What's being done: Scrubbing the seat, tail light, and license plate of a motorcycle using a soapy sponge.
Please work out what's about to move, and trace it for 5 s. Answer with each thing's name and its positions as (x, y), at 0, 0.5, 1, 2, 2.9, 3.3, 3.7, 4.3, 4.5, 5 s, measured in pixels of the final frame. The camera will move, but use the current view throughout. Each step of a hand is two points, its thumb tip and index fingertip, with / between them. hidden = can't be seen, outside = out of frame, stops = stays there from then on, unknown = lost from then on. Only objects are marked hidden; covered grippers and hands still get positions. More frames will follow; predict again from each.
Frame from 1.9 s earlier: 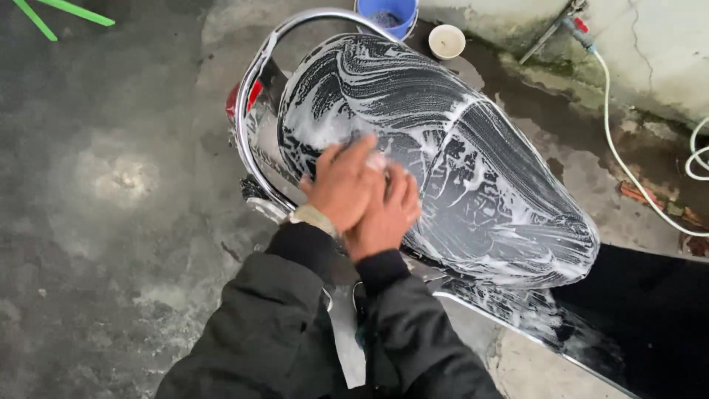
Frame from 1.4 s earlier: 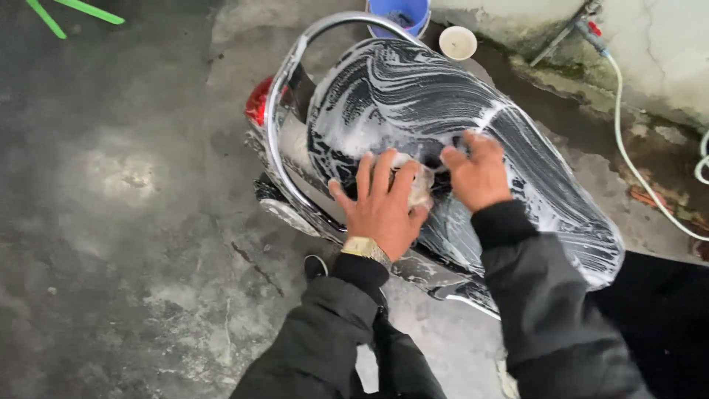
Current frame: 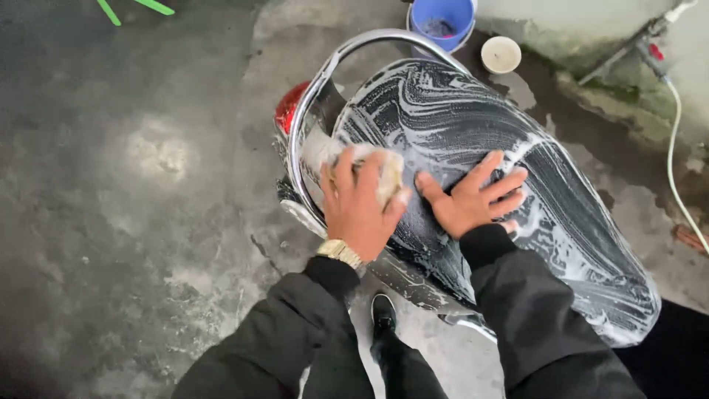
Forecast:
soapy beige sponge: (371, 173) (347, 159) (304, 180) outside (469, 119) (468, 143) (619, 228) (658, 252) (558, 145) (566, 263)
left hand: (395, 180)/(371, 144) (375, 163)/(338, 138) (314, 175)/(283, 154) (411, 7)/outside (477, 128)/(501, 100) (479, 113)/(493, 67) (479, 237)/(477, 152) (466, 271)/(499, 174) (465, 277)/(499, 176) (456, 272)/(502, 178)
right hand: (421, 173)/(499, 155) (422, 170)/(498, 155) (422, 172)/(498, 155) (421, 165)/(503, 150) (415, 169)/(512, 153) (428, 159)/(485, 97) (599, 205)/(629, 209) (639, 215)/(650, 242) (548, 147)/(573, 145) (561, 263)/(598, 262)

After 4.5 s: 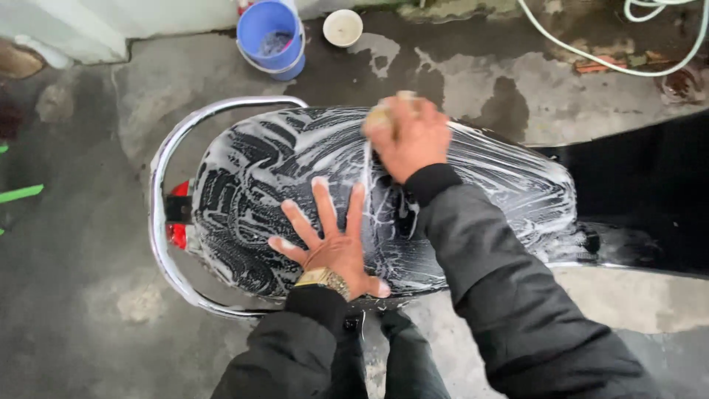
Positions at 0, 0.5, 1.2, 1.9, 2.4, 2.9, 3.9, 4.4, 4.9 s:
soapy beige sponge: (393, 116) (472, 202) (459, 223) (421, 131) (303, 93) (285, 107) (551, 155) (475, 205) (511, 243)
left hand: (386, 293)/(355, 187) (377, 294)/(358, 188) (388, 287)/(355, 186) (383, 296)/(356, 184) (387, 296)/(359, 215) (384, 295)/(364, 196) (389, 285)/(359, 184) stops
right hand: (386, 125)/(405, 107) (469, 204)/(495, 184) (451, 223)/(473, 209) (410, 147)/(423, 131) (276, 122)/(287, 102) (267, 128)/(279, 107) (523, 151)/(555, 158) (470, 213)/(470, 196) (497, 247)/(524, 237)

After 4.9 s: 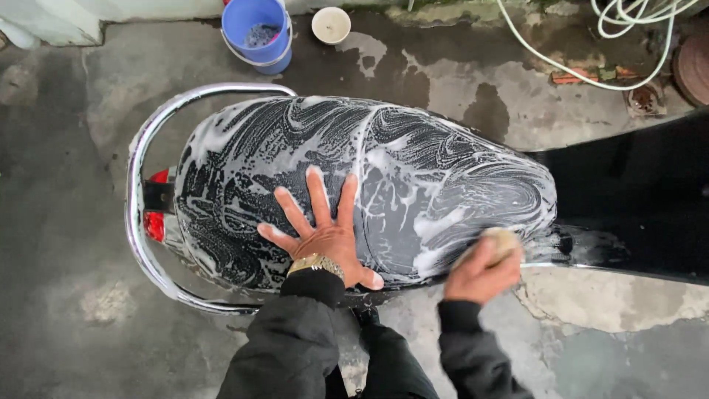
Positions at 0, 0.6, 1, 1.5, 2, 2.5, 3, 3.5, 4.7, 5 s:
soapy beige sponge: (496, 246) (542, 181) (471, 158) (446, 120) (300, 131) (236, 119) (407, 100) (510, 176) (489, 213) (472, 265)
left hand: (378, 283)/(349, 179) (389, 270)/(351, 181) (386, 280)/(350, 179) (384, 281)/(350, 180) (387, 280)/(350, 184) (366, 234)/(338, 194) (387, 281)/(354, 180) (388, 273)/(356, 181) (386, 268)/(354, 180) (392, 260)/(353, 179)
right hand: (483, 250)/(509, 241) (516, 181)/(543, 173) (470, 162)/(485, 151) (419, 118)/(431, 123) (290, 147)/(288, 119) (231, 148)/(224, 117) (385, 109)/(402, 102) (497, 182)/(512, 163) (484, 216)/(508, 209) (460, 267)/(488, 262)

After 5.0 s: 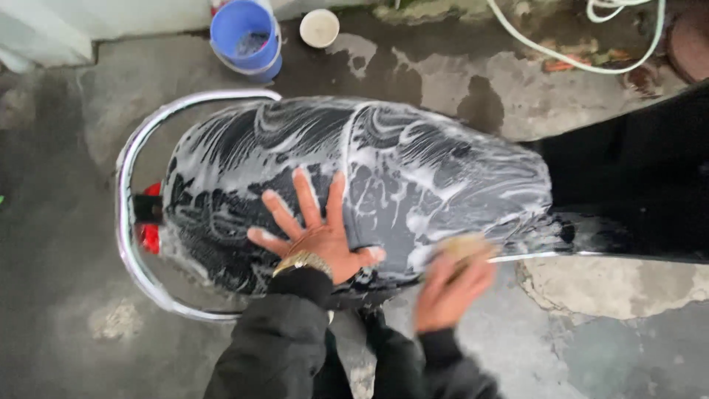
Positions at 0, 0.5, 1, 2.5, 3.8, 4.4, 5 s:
soapy beige sponge: (463, 254) (390, 276) (517, 227) (325, 94) (489, 136) (503, 128) (503, 145)
left hand: (379, 254)/(336, 175) (372, 228)/(338, 173) (382, 253)/(337, 174) (377, 272)/(334, 176) (375, 265)/(339, 172) stops
right hand: (451, 257)/(479, 250) (386, 291)/(402, 273) (496, 225)/(529, 217) (298, 112)/(315, 93) (469, 145)/(483, 123) (478, 127)/(497, 131) (491, 152)/(508, 149)

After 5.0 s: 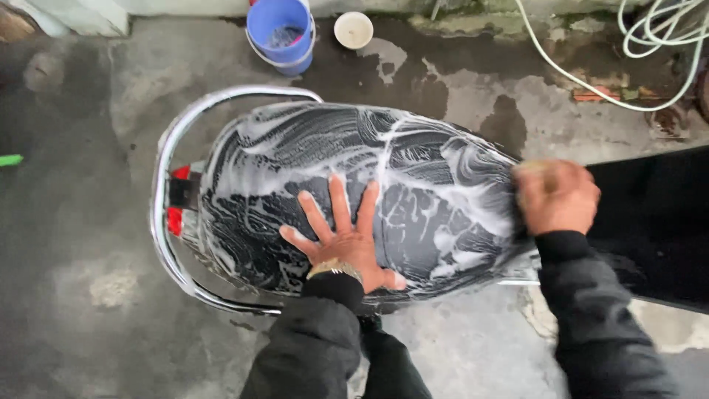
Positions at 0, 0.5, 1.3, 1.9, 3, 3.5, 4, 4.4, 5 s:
soapy beige sponge: (538, 180) (521, 261) (485, 242) (435, 236) (274, 254) (210, 204) (252, 143) (233, 221) (218, 159)
left hand: (401, 283)/(374, 189) (404, 285)/(376, 190) (404, 292)/(371, 189) (365, 314)/(340, 214) (289, 271)/(260, 240) (250, 227)/(218, 195) (283, 169)/(268, 132) (266, 231)/(243, 198) (263, 187)/(241, 152)
right hand: (525, 185)/(542, 184) (518, 256)/(534, 252) (475, 249)/(488, 228) (407, 234)/(438, 219) (305, 229)/(349, 175) (312, 224)/(351, 174) (311, 223)/(352, 174) (288, 261)/(349, 175) (288, 270)/(348, 173)

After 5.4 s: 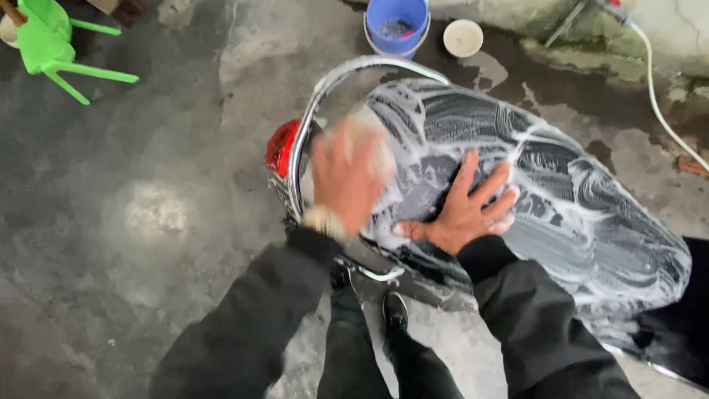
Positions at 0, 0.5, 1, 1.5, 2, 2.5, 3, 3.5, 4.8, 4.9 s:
soapy beige sponge: (363, 146) (367, 185) (304, 130) (305, 103) (309, 100) (348, 55) (299, 108) (297, 125) (373, 111) (348, 112)
left hand: (381, 171)/(376, 138) (373, 218)/(384, 181) (320, 156)/(304, 114) (309, 130)/(309, 88) (317, 117)/(322, 82) (349, 71)/(366, 54) (295, 117)/(311, 104) (282, 135)/(311, 125) (375, 97)/(380, 100) (344, 110)/(361, 99)
right hand: (394, 230)/(479, 153) (399, 236)/(479, 153) (357, 225)/(424, 147) (320, 204)/(405, 136) (322, 200)/(406, 136) (325, 207)/(407, 138) (307, 156)/(391, 126) (274, 141)/(306, 144) (324, 218)/(340, 224) (330, 246)/(345, 252)

